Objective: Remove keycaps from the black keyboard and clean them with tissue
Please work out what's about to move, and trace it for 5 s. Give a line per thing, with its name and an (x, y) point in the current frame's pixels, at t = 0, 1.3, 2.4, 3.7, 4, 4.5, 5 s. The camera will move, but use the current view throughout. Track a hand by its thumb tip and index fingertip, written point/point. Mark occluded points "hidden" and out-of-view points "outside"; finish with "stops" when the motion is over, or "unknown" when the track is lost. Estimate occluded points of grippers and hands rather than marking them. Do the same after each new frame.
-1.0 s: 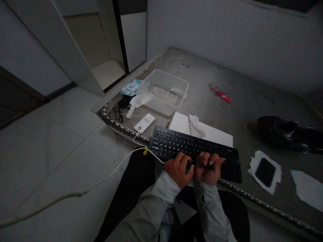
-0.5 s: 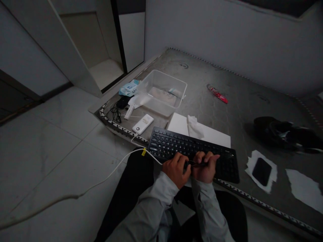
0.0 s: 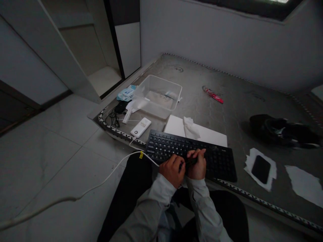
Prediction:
black keycap puller tool: (193, 160) (197, 159) (202, 160) (209, 171) (207, 168) (204, 163) (204, 165)
right hand: (205, 150)/(196, 159) (199, 151)/(194, 159) (206, 153)/(199, 160) (221, 164)/(211, 169) (220, 161)/(209, 167) (215, 155)/(206, 161) (215, 157)/(206, 164)

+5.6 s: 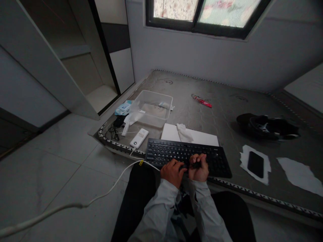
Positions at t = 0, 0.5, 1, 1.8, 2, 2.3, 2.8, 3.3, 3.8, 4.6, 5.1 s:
black keycap puller tool: (198, 165) (199, 165) (197, 163) (190, 159) (191, 161) (190, 150) (196, 162) (194, 159) (194, 155) (186, 152) (187, 151)
right hand: (205, 155)/(200, 163) (207, 156)/(201, 164) (203, 153)/(198, 161) (196, 148)/(191, 157) (200, 151)/(193, 157) (184, 147)/(184, 156) (196, 156)/(192, 162) (199, 149)/(193, 156) (196, 147)/(191, 155) (184, 146)/(182, 155) (186, 145)/(184, 155)

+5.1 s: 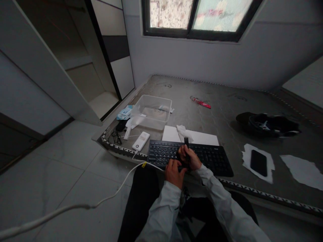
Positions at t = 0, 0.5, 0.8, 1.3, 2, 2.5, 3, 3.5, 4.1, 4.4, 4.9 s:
black keycap puller tool: (187, 151) (182, 151) (182, 152) (190, 151) (190, 151) (199, 160) (199, 160) (192, 157) (191, 157) (196, 159) (202, 160)
right hand: (185, 146)/(185, 155) (181, 149)/(181, 159) (179, 152)/(180, 161) (189, 148)/(186, 156) (190, 148)/(189, 157) (205, 150)/(198, 158) (203, 150)/(197, 158) (196, 148)/(191, 156) (193, 147)/(191, 155) (198, 149)/(195, 157) (206, 148)/(202, 158)

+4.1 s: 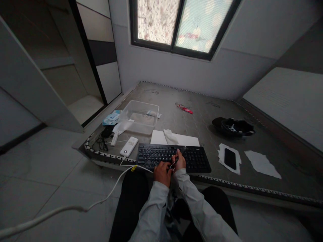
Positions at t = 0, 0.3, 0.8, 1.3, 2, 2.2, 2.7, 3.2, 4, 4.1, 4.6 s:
black keycap puller tool: (177, 158) (181, 159) (187, 159) (187, 161) (177, 158) (176, 158) (176, 157) (180, 159) (182, 159) (182, 159) (182, 161)
right hand: (178, 149)/(177, 156) (183, 150)/(180, 157) (189, 149)/(186, 157) (192, 153)/(186, 160) (182, 147)/(178, 155) (179, 147)/(176, 155) (175, 148)/(173, 158) (183, 150)/(180, 157) (184, 151)/(181, 158) (184, 152)/(181, 159) (181, 155)/(179, 161)

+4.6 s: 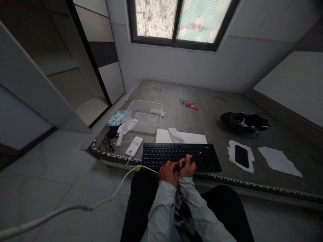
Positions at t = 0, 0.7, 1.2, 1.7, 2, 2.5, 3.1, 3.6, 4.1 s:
black keycap puller tool: (189, 161) (189, 163) (214, 157) (210, 166) (198, 165) (195, 162) stops
left hand: (177, 170)/(179, 166) (177, 170)/(180, 164) (178, 164)/(178, 160) (180, 167)/(180, 163) (185, 169)/(186, 162) (185, 168)/(181, 159) (183, 167)/(181, 161) (185, 168)/(182, 161) (185, 166)/(185, 162)
right hand: (188, 155)/(186, 161) (192, 158)/(189, 163) (212, 153)/(208, 158) (210, 163)/(203, 164) (192, 165)/(191, 165) (189, 164)/(189, 167) stops

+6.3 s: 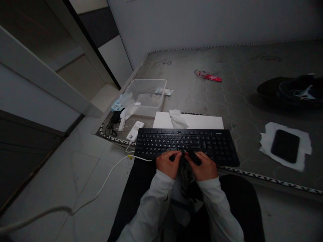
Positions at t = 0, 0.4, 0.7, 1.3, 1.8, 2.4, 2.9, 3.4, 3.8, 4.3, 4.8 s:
black keycap puller tool: (193, 157) (193, 156) (193, 156) (193, 157) (192, 156) (192, 155) (196, 155) (193, 153) (190, 153) (180, 161) (184, 159)
left hand: (180, 154)/(181, 153) (180, 154)/(181, 153) (181, 154)/(181, 154) (180, 154)/(180, 154) (180, 154)/(181, 154) (179, 154)/(179, 156) (175, 153)/(176, 155) (175, 153)/(176, 154) (176, 153)/(176, 155) (181, 159)/(178, 153) (176, 162)/(174, 153)
right hand: (187, 156)/(187, 154) (186, 156)/(187, 154) (187, 155)/(187, 154) (187, 155)/(186, 154) (187, 155)/(187, 154) (187, 154)/(187, 154) (189, 154)/(189, 153) (185, 154)/(188, 156) (186, 155)/(189, 157) (183, 167)/(181, 154) (190, 165)/(188, 158)

